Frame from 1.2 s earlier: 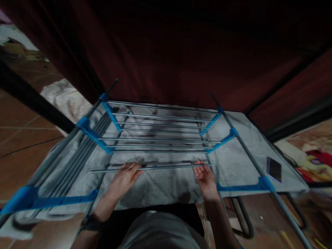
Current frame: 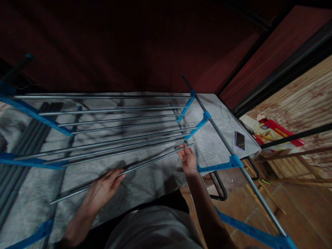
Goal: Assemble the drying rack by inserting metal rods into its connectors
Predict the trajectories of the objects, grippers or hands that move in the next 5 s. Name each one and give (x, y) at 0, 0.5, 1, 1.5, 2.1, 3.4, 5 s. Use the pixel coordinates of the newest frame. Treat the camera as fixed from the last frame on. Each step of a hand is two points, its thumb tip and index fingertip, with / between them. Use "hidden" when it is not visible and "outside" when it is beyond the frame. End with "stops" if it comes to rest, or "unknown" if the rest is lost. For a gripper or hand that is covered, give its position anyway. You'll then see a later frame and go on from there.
silver metal rod: (136, 168) (137, 166) (141, 160) (175, 123) (87, 123) (129, 169) (134, 166)
left hand: (123, 176)/(124, 173) (130, 172)/(130, 171) (123, 171)/(126, 167) (133, 168)/(134, 154) (124, 168)/(123, 160) (88, 177)/(86, 180) unknown
right hand: (184, 145)/(186, 147) (173, 152)/(173, 151) (158, 154)/(157, 150) (153, 142)/(150, 136) (146, 149)/(143, 145) (171, 157)/(167, 153) (188, 149)/(190, 154)

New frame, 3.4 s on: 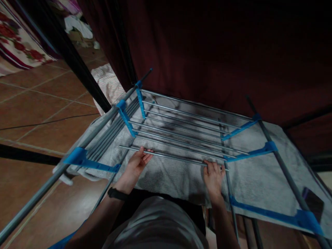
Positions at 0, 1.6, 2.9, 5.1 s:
silver metal rod: (170, 158) (173, 158) (178, 159) (177, 160)
right hand: (207, 168)/(203, 162) (228, 170)/(229, 176) (230, 174)/(232, 173) unknown

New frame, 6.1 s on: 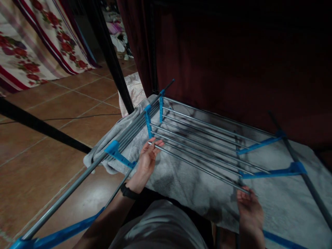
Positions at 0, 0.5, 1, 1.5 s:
left hand: (155, 142)/(155, 140) (165, 149)/(163, 147) (172, 154)/(169, 154) (174, 161)/(174, 158)
right hand: (248, 194)/(251, 191) (246, 190)/(248, 189) (238, 183)/(240, 184) (228, 179)/(229, 186)

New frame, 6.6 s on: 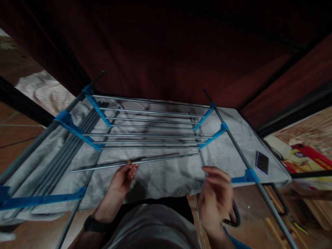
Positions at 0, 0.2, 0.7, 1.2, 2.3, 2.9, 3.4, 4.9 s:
silver metal rod: (143, 161) (142, 161) (146, 163) (147, 163) (124, 138) (182, 110) (149, 154) (155, 164)
left hand: (133, 165)/(130, 164) (133, 165)/(131, 163) (133, 165)/(132, 163) (137, 161)/(133, 165) (156, 151)/(153, 140) (154, 149)/(153, 139) (151, 156)/(155, 153) (137, 167)/(139, 166)
right hand: (195, 169)/(194, 166) (190, 167)/(189, 165) (189, 159)/(190, 163) (185, 160)/(185, 163) (177, 162)/(173, 163) (179, 164)/(178, 162) (177, 162)/(177, 158) (188, 160)/(191, 162)

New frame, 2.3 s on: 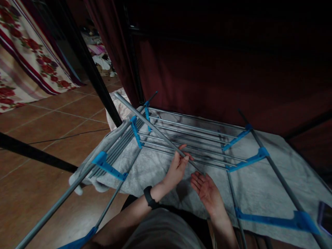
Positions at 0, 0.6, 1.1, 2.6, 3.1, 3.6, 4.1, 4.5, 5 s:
silver metal rod: (167, 140) (219, 126) (180, 159) (180, 171) (177, 168) (177, 168) (177, 170) (178, 171) (183, 172)
left hand: (190, 157)/(187, 147) (189, 154)/(189, 146) (182, 162)/(185, 160) (165, 169)/(167, 169) (161, 166)/(161, 166) (161, 167)/(162, 165) (163, 169)/(162, 168) (165, 170)/(165, 169) (164, 168)/(165, 169)
right hand: (204, 175)/(199, 175) (206, 177)/(205, 175) (205, 174)/(205, 171) (214, 178)/(217, 181) (221, 180)/(223, 179) (230, 180)/(231, 182) (232, 181)/(233, 184) (229, 182)/(230, 183) (224, 184)/(225, 183)

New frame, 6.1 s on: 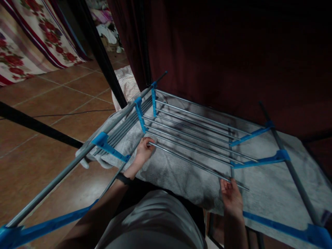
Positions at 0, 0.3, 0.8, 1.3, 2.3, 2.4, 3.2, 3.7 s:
silver metal rod: (190, 163) (189, 163) (188, 163) (186, 162) (183, 160) (181, 160) (183, 156) (179, 154)
left hand: (153, 147)/(153, 143) (153, 144)/(150, 139) (151, 142)/(149, 140) (156, 144)/(154, 141) (168, 151)/(167, 150) (169, 153)/(168, 152) (170, 151)/(168, 150) (169, 148)/(167, 151)
right hand: (229, 180)/(231, 182) (230, 180)/(231, 182) (230, 184)/(232, 182) (229, 184)/(233, 184) (226, 180)/(229, 180) (226, 180)/(228, 179) (235, 175)/(236, 178) (235, 175)/(235, 176)

